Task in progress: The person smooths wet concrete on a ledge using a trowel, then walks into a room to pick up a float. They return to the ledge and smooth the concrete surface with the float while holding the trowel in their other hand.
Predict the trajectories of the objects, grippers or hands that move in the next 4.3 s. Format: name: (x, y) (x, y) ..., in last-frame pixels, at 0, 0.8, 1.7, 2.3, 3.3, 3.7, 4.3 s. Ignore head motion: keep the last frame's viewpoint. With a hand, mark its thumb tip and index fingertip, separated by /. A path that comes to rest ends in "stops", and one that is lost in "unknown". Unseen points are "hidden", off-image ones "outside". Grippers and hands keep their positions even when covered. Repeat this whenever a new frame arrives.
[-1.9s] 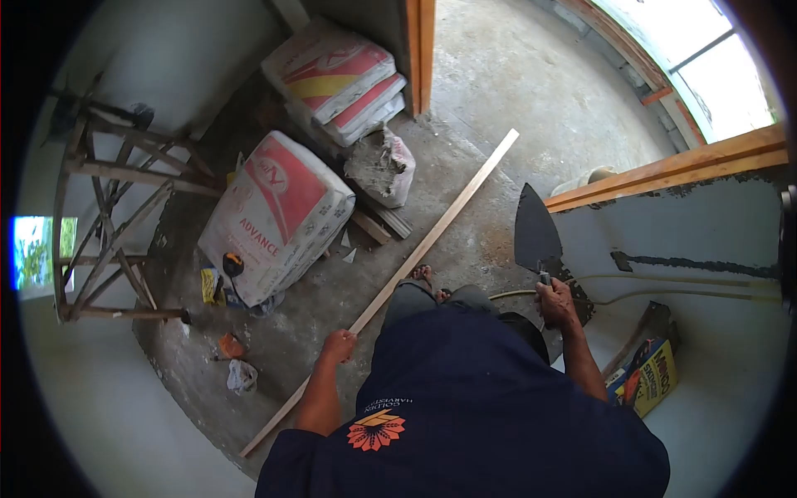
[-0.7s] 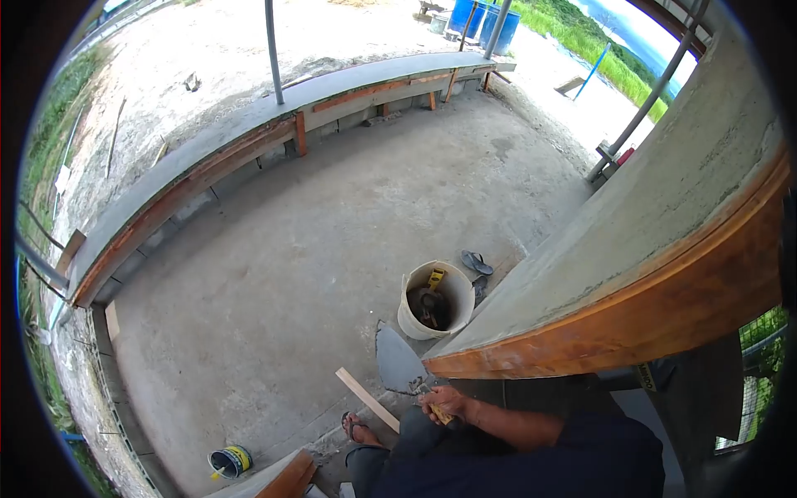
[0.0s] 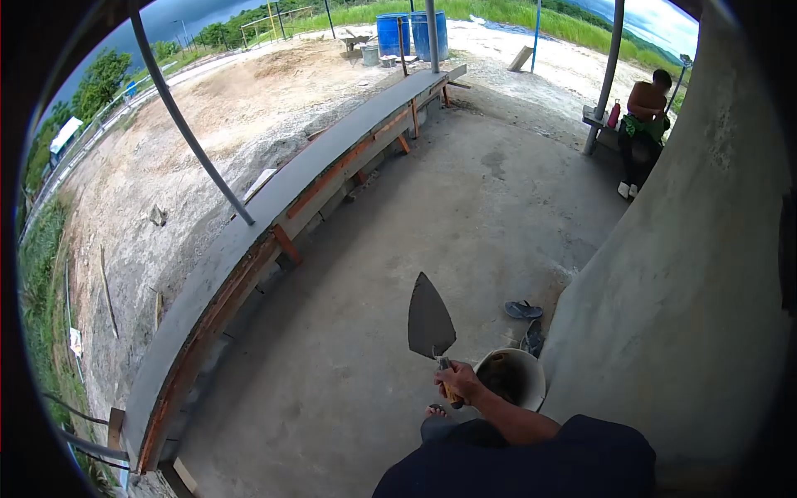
pointed steel masonry trowel: (471, 371) (506, 274) (509, 126) (526, 94) (508, 58) (479, 42) (462, 43)

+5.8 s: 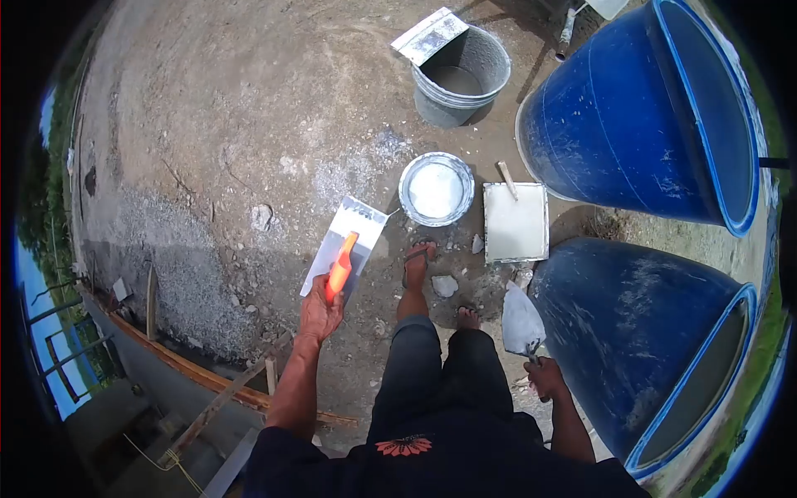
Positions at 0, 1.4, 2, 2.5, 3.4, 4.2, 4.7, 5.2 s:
pointed steel masonry trowel: (523, 325) (343, 494) (291, 495) (265, 482) (205, 444) (203, 441) (217, 447) (221, 455)
steel float with orange handle: (342, 255) outside outside outside (167, 412) (179, 400) (161, 373) (197, 417)
left hand: (344, 292)/(329, 277) outside outside outside (167, 416)/(165, 414) (174, 403)/(174, 399) (161, 378)/(161, 376) (192, 424)/(194, 419)
right hand: (526, 364)/(530, 371) (352, 494)/(352, 489) outside/(303, 493) (278, 491)/(282, 489) (210, 457)/(213, 459) (204, 454)/(204, 455) (214, 458)/(215, 459) (217, 463)/(218, 465)

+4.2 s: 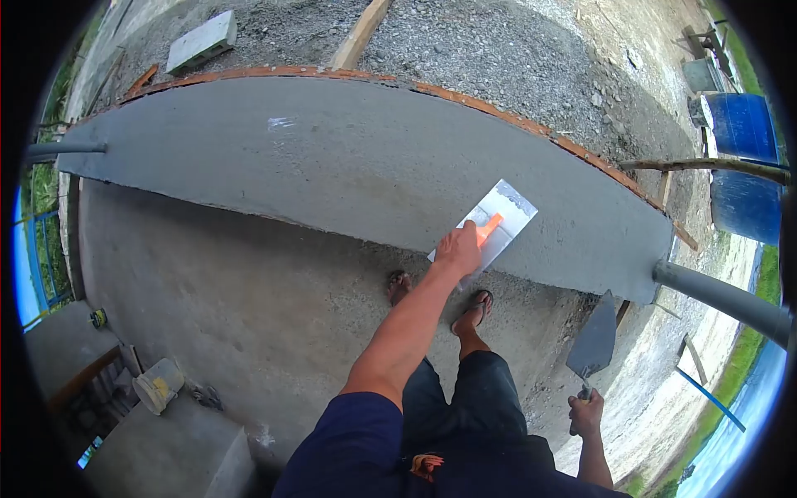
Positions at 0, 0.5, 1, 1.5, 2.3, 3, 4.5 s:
pointed steel masonry trowel: (594, 341) (594, 355) (621, 359) (601, 324) (583, 329) (591, 374) (597, 390)
steel float with orange handle: (484, 232) (393, 146) (581, 269) (481, 199) (451, 130) (576, 190) (658, 230)
left hand: (467, 243)/(459, 230) (386, 160)/(383, 156) (585, 288)/(567, 280) (488, 213)/(470, 210) (444, 145)/(436, 136) (567, 200)/(563, 192) (656, 232)/(655, 222)
right hand: (572, 399)/(579, 398) (573, 401)/(578, 401) (595, 403)/(599, 406) (579, 377)/(584, 378) (560, 380)/(564, 381) (569, 406)/(570, 409) (580, 410)/(579, 413)

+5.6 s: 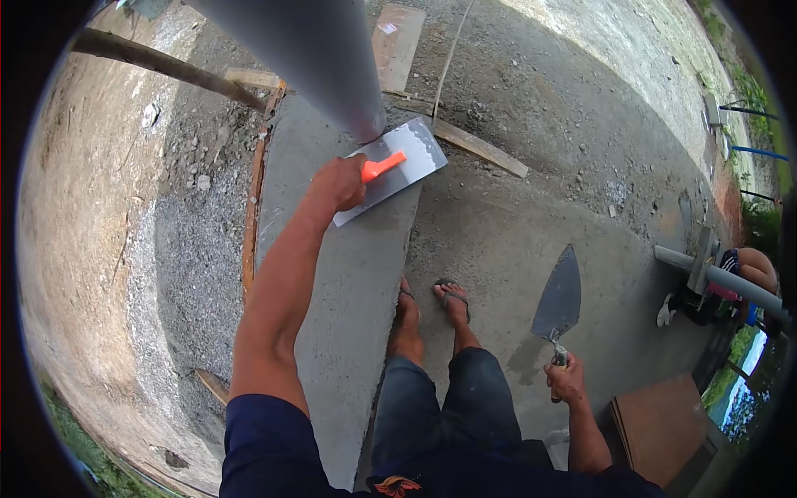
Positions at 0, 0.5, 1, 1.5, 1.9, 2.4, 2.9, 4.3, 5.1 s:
pointed steel masonry trowel: (559, 299) (565, 308) (553, 306) (539, 282) (505, 274) (410, 340) (327, 419) (376, 359) (527, 272)
steel float with orange handle: (384, 169) (393, 168) (366, 304) (306, 351) (358, 334) (330, 463) (331, 484) (296, 439) (297, 281)
left hand: (358, 190)/(359, 180) (372, 192)/(371, 183) (387, 337)/(372, 325) (319, 358)/(314, 361) (380, 354)/(364, 349) (342, 467)/(339, 467) (338, 486)/(337, 485) (307, 444)/(303, 440) (305, 308)/(302, 302)
right hand: (547, 368)/(554, 365) (549, 373)/(556, 371) (549, 370)/(555, 367) (553, 346)/(559, 341) (544, 335)/(549, 328) (470, 383)/(474, 376) (385, 453)/(384, 449) (435, 412)/(437, 404) (545, 345)/(549, 337)

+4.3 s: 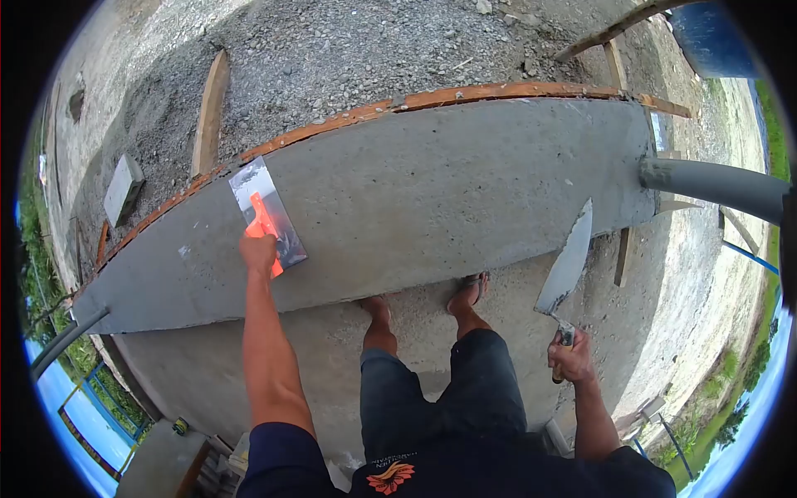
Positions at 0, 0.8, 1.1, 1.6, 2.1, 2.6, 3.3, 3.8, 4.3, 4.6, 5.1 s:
pointed steel masonry trowel: (567, 264) (623, 323) (630, 332) (625, 320) (623, 303) (635, 321) (610, 341) (602, 347) (602, 341) (600, 338) (604, 344)
steel float with orange handle: (267, 217) (555, 152) (504, 160) (483, 143) (386, 200) (589, 235) (615, 132) (640, 143) (637, 141) (642, 152) (634, 149)
left hand: (272, 237)/(271, 228) (540, 168)/(536, 162) (503, 176)/(494, 164) (476, 161)/(472, 151) (392, 228)/(387, 219) (572, 232)/(570, 221) (613, 129)/(607, 121) (636, 143)/(632, 135) (635, 140)/(631, 133) (650, 165)/(636, 160) (644, 155)/(628, 148)
right hand: (552, 348)/(559, 342) (598, 371)/(601, 370) (602, 377)/(604, 376) (599, 365)/(601, 364) (598, 354)/(600, 352) (605, 368)/(606, 367) (583, 377)/(584, 378) stops

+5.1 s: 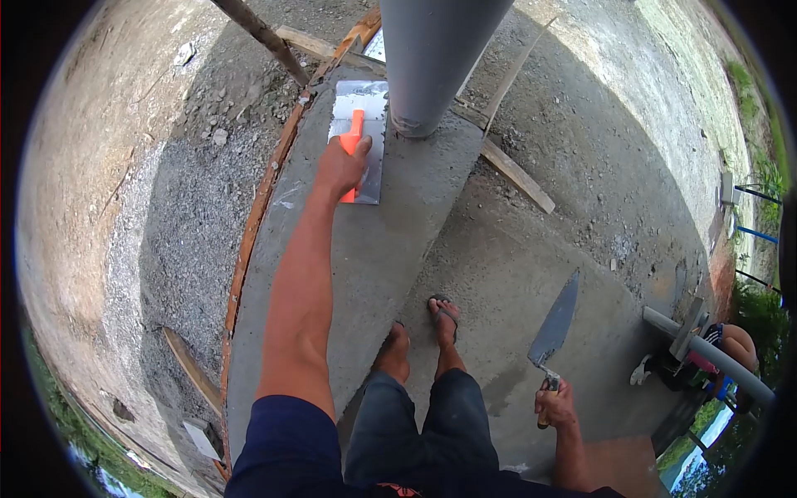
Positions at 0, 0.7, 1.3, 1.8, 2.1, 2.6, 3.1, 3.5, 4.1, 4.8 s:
pointed steel masonry trowel: (554, 325) (536, 324) (555, 334) (558, 334) (549, 332) (543, 322) (548, 319) (551, 324) (532, 312) (530, 325)
steel float with orange handle: (356, 141) (374, 189) (468, 139) (450, 180) (307, 180) (300, 227) (318, 215) (300, 256) (295, 243) (283, 261)
left hand: (369, 130)/(355, 145) (391, 200)/(380, 210) (477, 146)/(450, 145) (454, 191)/(427, 186) (314, 192)/(298, 196) (313, 235)/(303, 247) (336, 231)/(321, 241) (317, 266)/(305, 274) (302, 249)/(293, 257) (286, 269)/(273, 269)
right hand: (538, 393)/(544, 389) (526, 394)/(532, 388) (540, 399)/(545, 395) (543, 397)/(548, 392) (541, 396)/(545, 391) (544, 387)/(549, 381) (547, 389)/(552, 383) (551, 390)/(555, 385) (545, 378)/(549, 371) (536, 393)/(542, 386)

